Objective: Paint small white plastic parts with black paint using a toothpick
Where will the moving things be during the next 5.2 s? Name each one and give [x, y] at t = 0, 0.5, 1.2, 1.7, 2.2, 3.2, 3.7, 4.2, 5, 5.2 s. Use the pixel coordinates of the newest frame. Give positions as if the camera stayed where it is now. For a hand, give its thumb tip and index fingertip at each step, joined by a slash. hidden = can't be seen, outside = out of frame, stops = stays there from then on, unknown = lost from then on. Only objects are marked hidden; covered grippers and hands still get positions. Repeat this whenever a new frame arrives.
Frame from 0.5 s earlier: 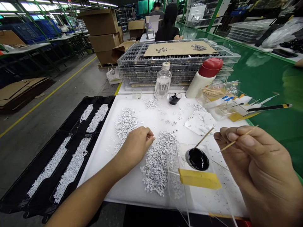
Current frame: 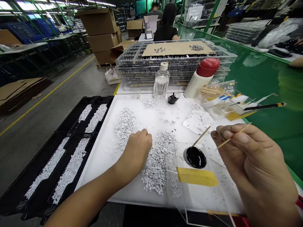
wooden toothpick: hidden hidden [230, 157] [223, 155] [221, 155] [223, 166] [222, 166] [232, 168] [223, 159] [224, 162]
small white plastic part: hidden [206, 182] [198, 169] stops
left hand: [159, 142]/[155, 134] [192, 173]/[195, 178] [180, 162]/[189, 171] [178, 160]/[186, 170] [177, 160]/[186, 170] [179, 161]/[185, 169] [178, 160]/[184, 168] stops

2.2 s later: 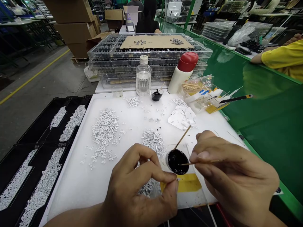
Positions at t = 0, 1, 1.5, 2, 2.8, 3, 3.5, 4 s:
wooden toothpick: [202, 163] [204, 179] [203, 180] [214, 180] [204, 167] [205, 171] [208, 178] [202, 180]
right hand: [185, 160]/[195, 155] [192, 181]/[194, 177] [191, 183]/[192, 175] [207, 183]/[210, 171] [194, 170]/[202, 164] [196, 172]/[198, 165] [200, 176]/[199, 166] [191, 184]/[192, 179]

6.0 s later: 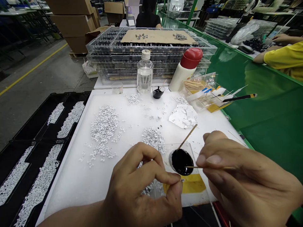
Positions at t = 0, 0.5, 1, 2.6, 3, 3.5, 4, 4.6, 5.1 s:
wooden toothpick: [211, 168] [220, 188] [219, 187] [246, 179] [208, 164] [221, 184] [217, 186] stops
right hand: [198, 171]/[206, 166] [202, 218]/[214, 175] [204, 192]/[210, 178] [228, 179]/[227, 168] [191, 165]/[196, 159] [211, 190]/[214, 177] [208, 193]/[210, 178] [204, 192]/[213, 179] [203, 190]/[207, 176]

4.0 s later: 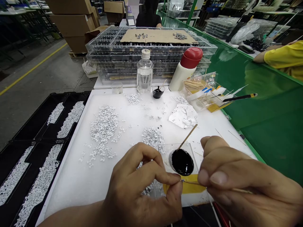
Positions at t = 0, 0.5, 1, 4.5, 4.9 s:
wooden toothpick: [217, 187] [215, 187] [215, 188] [262, 171] [235, 180]
left hand: [162, 170]/[170, 183] [159, 169]/[168, 183] [161, 170]/[169, 182] [167, 177]/[174, 188] [160, 170]/[171, 180]
right hand: [208, 194]/[210, 180] [204, 193]/[213, 180] [203, 191]/[207, 178] [260, 166]/[269, 164] [213, 178]/[225, 174]

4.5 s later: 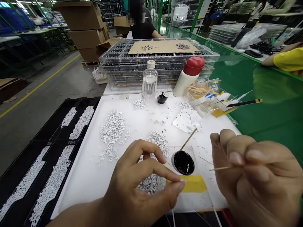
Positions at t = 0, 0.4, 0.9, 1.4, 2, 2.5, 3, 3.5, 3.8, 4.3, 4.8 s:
wooden toothpick: [244, 166] [226, 176] [208, 169] [215, 175] [216, 185] [213, 183] [211, 182] [209, 180] [217, 183] [207, 164] [220, 185]
left hand: [169, 174]/[175, 182] [163, 168]/[172, 176] stops
right hand: [244, 162]/[248, 159] [210, 176]/[216, 169] [196, 169]/[198, 162] [201, 174]/[202, 168] [195, 187]/[198, 176] [193, 184]/[198, 178] [198, 187]/[198, 178] [199, 184]/[196, 176] [200, 186]/[198, 178] [192, 162]/[196, 162] [200, 184]/[202, 179]

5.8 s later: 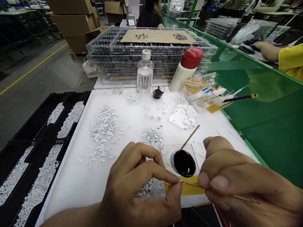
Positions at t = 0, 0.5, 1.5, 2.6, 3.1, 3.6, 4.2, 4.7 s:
wooden toothpick: [221, 192] [242, 181] [224, 180] [223, 193] [220, 191] [220, 191] [233, 190] [212, 168]
right hand: [200, 192]/[201, 183] [186, 201]/[204, 164] [207, 178]/[215, 173] [197, 194]/[204, 188] [198, 194]/[205, 192] [203, 191]/[209, 187] [214, 188]/[222, 182] [193, 166]/[204, 164]

